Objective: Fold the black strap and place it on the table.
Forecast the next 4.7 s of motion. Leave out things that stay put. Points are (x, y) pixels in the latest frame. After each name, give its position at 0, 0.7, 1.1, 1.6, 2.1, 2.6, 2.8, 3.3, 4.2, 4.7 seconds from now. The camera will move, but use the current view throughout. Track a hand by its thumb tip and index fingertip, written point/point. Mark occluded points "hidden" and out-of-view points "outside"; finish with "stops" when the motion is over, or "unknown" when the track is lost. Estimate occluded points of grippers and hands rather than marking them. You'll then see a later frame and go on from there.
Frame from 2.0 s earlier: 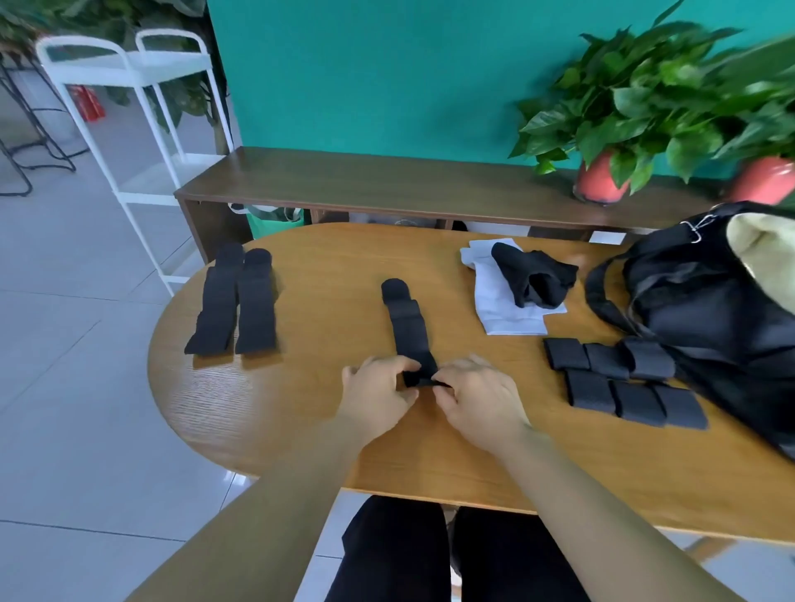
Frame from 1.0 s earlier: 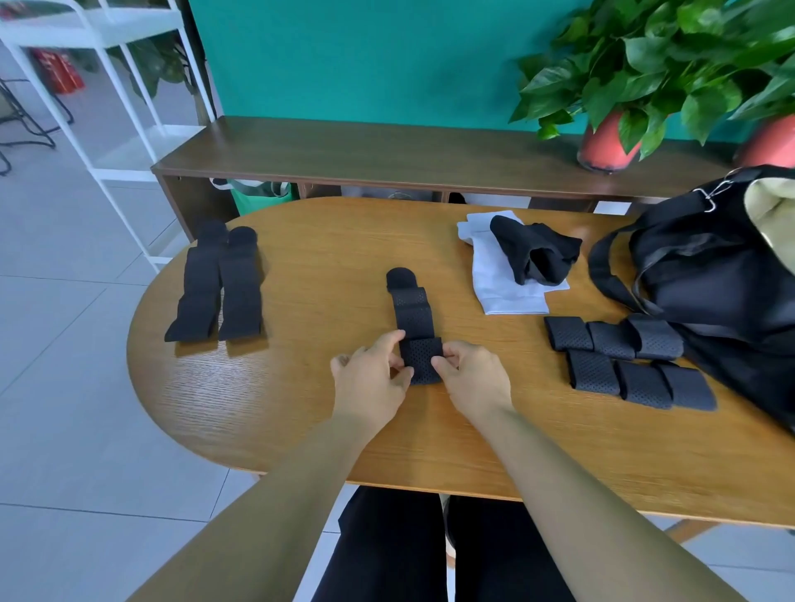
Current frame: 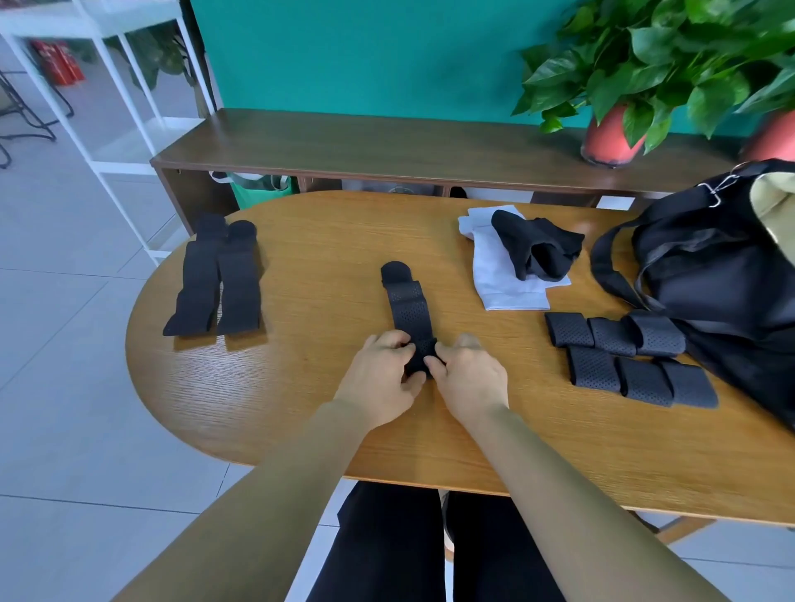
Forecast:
black strap: (411, 318) (415, 323) (415, 315) (419, 318) (423, 320) (434, 338) (439, 355) (446, 362) stops
left hand: (423, 369)/(414, 340) (405, 359)/(413, 358) (400, 347)/(391, 366) (402, 347)/(402, 341) (405, 344)/(411, 326) (423, 370)/(425, 349) (437, 416)/(433, 368) (440, 384)/(426, 383) (430, 372)/(418, 395) (431, 375)/(440, 357)
right hand: (432, 349)/(438, 350) (442, 360)/(432, 344) (436, 340)/(438, 344) (437, 343)/(443, 327) (438, 343)/(437, 326) (449, 361)/(443, 367) (455, 386)/(447, 378) (463, 397)/(472, 417) (464, 377)/(466, 373) (462, 377)/(460, 366)

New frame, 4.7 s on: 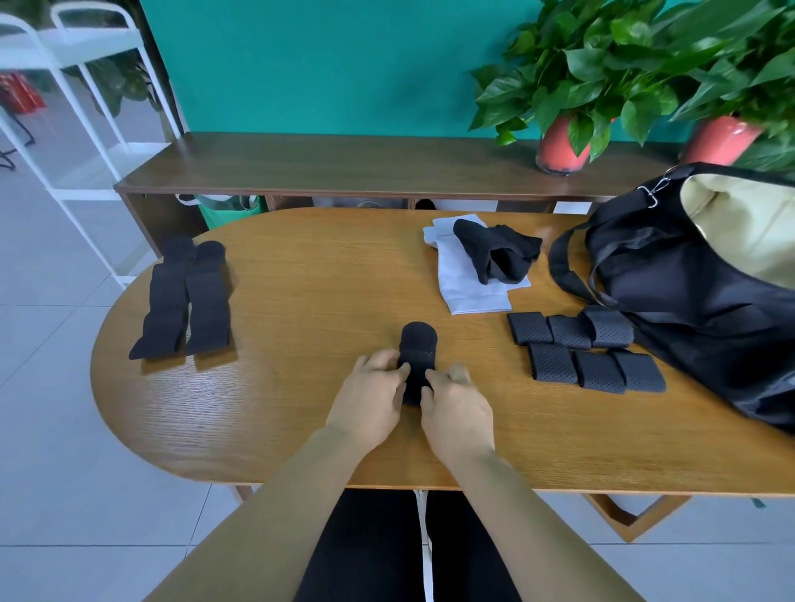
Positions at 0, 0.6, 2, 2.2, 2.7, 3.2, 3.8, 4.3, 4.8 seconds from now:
black strap: (417, 362) (411, 380) (413, 381) (415, 379) (427, 375) (522, 340) (539, 332) (540, 325) (567, 325)
left hand: (400, 380)/(408, 362) (404, 420)/(399, 399) (399, 372)/(410, 355) (407, 373)/(409, 356) (417, 370)/(410, 379) (514, 327)/(517, 317) (535, 330)/(539, 312) (498, 321)/(515, 316) (350, 333)/(352, 311)
right hand: (429, 380)/(428, 369) (420, 425)/(420, 396) (425, 379)/(417, 369) (428, 377)/(417, 368) (452, 383)/(448, 368) (570, 336)/(558, 325) (582, 332)/(572, 331) (581, 317)/(565, 309) (437, 322)/(429, 306)

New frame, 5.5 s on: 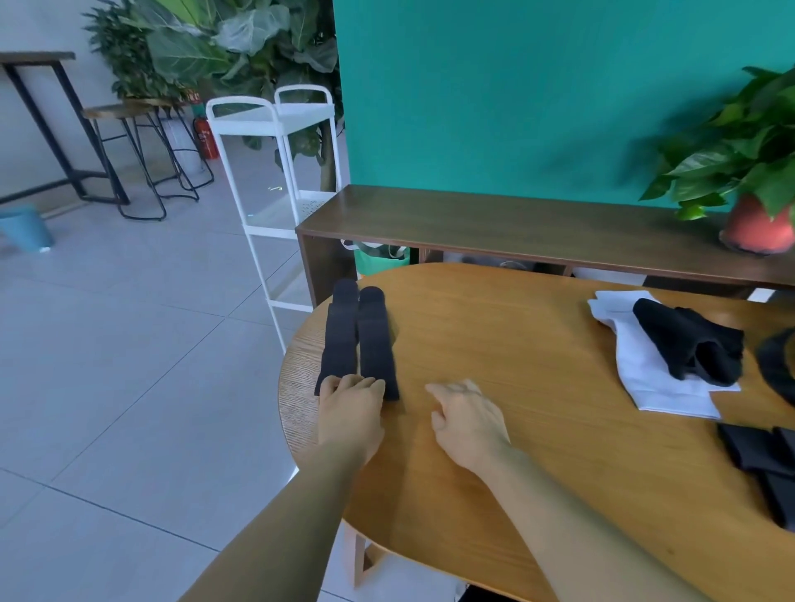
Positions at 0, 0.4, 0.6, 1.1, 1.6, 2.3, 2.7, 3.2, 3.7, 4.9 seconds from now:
black strap: (375, 343) (409, 356) (446, 372) (568, 439) (592, 441) (591, 443) (589, 448) (597, 449) (591, 449) (588, 459)
left hand: (365, 403)/(382, 387) (403, 423)/(417, 409) (444, 432)/(460, 418) (588, 532)/(602, 513) (602, 502)/(583, 515) (599, 498)/(597, 461) (617, 533)/(607, 480) (609, 511)/(602, 506) (592, 479)/(576, 514) (597, 532)/(603, 477)
right hand: (438, 403)/(428, 377) (447, 410)/(437, 371) (476, 443)/(459, 395) (617, 530)/(585, 495) (640, 504)/(630, 510) (626, 505)/(639, 482) (626, 534)/(626, 500) (643, 523)/(630, 505) (627, 501)/(645, 519) (634, 544)/(620, 501)

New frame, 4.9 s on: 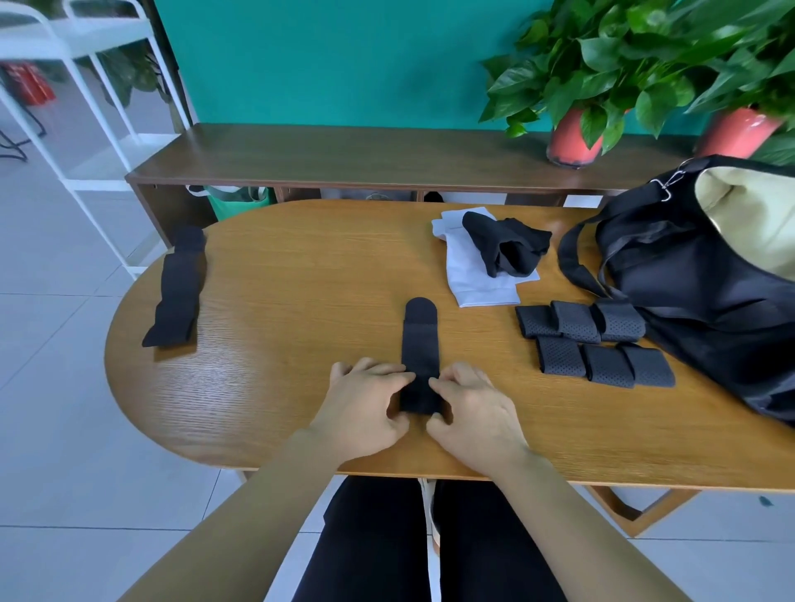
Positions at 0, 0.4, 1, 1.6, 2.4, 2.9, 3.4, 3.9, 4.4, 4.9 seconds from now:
black strap: (420, 355) (420, 353) (418, 350) (417, 349) (414, 361) (412, 366) (416, 371) (412, 367) (491, 348) (636, 356)
left hand: (406, 407)/(417, 364) (405, 382)/(398, 395) (406, 369)/(402, 342) (408, 369)/(405, 356) (410, 370)/(402, 358) (398, 358)/(390, 373) (403, 369)/(410, 347) (392, 367)/(393, 382) (468, 361)/(471, 377) (601, 363)/(634, 354)
right hand: (433, 408)/(430, 380) (434, 385)/(431, 367) (434, 369)/(439, 374) (431, 368)/(437, 350) (434, 369)/(437, 359) (429, 356)/(435, 349) (420, 375)/(420, 373) (433, 362)/(437, 362) (513, 354)/(514, 351) (657, 349)/(648, 350)

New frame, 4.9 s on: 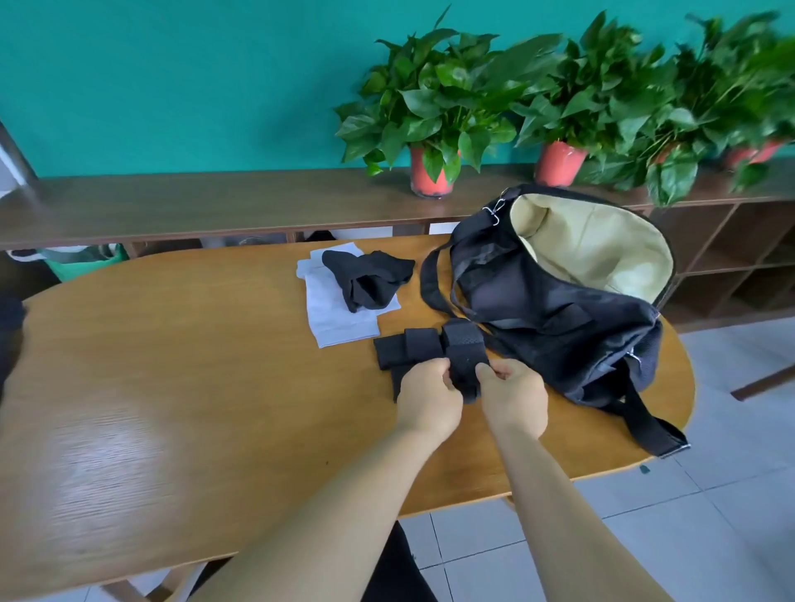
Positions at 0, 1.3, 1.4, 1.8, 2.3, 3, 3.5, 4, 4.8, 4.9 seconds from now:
black strap: (7, 335) (7, 335) (7, 335) (7, 335) (3, 377) (208, 387) (259, 394) (253, 391) (258, 394) (254, 399)
left hand: (438, 386)/(454, 375) (228, 388)/(233, 369) (176, 390)/(180, 367) outside/(6, 383) (8, 438)/outside (210, 475)/(217, 421) (266, 484)/(273, 430) (209, 472)/(241, 409) (242, 484)/(261, 442) (244, 488)/(261, 442)
right hand: (485, 363)/(480, 365) (324, 359)/(326, 353) (276, 362)/(279, 353) (92, 384)/(99, 361) (29, 425)/outside (240, 416)/(193, 400) (298, 428)/(251, 404) (312, 418)/(263, 391) (291, 402)/(256, 376) (296, 397)/(260, 371)

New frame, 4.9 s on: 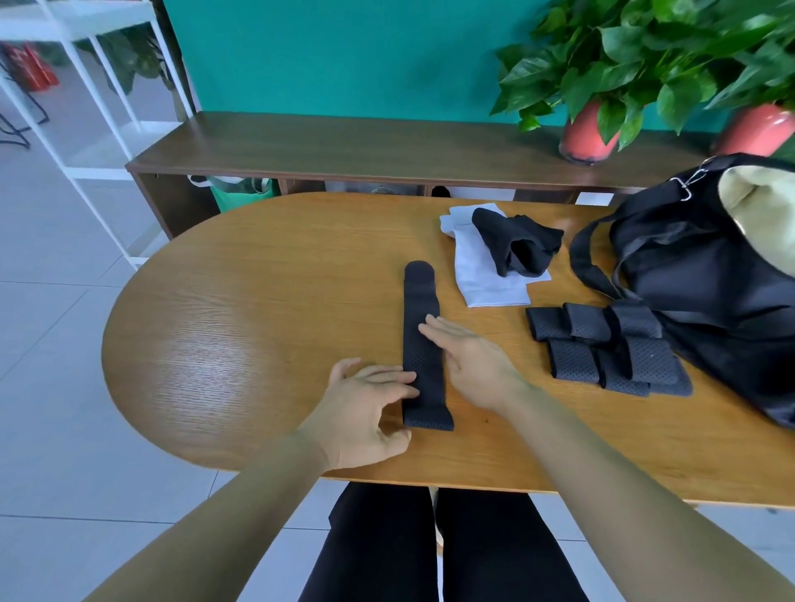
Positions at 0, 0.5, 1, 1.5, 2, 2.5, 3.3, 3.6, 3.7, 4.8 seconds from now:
left hand: (414, 427)/(425, 387) (422, 422)/(423, 385) (408, 385)/(404, 348) (414, 391)/(420, 367) (426, 412)/(422, 381) (407, 379)/(413, 373) (408, 368)/(399, 385) (405, 365)/(403, 368) (407, 367)/(402, 367) (406, 381)/(413, 373)
right hand: (456, 351)/(422, 319) (439, 420)/(430, 380) (435, 380)/(439, 357) (433, 384)/(436, 365) (446, 412)/(429, 383) (444, 377)/(442, 362) (432, 361)/(446, 350) (432, 361)/(441, 359) (432, 361)/(441, 358) (440, 384)/(445, 400)

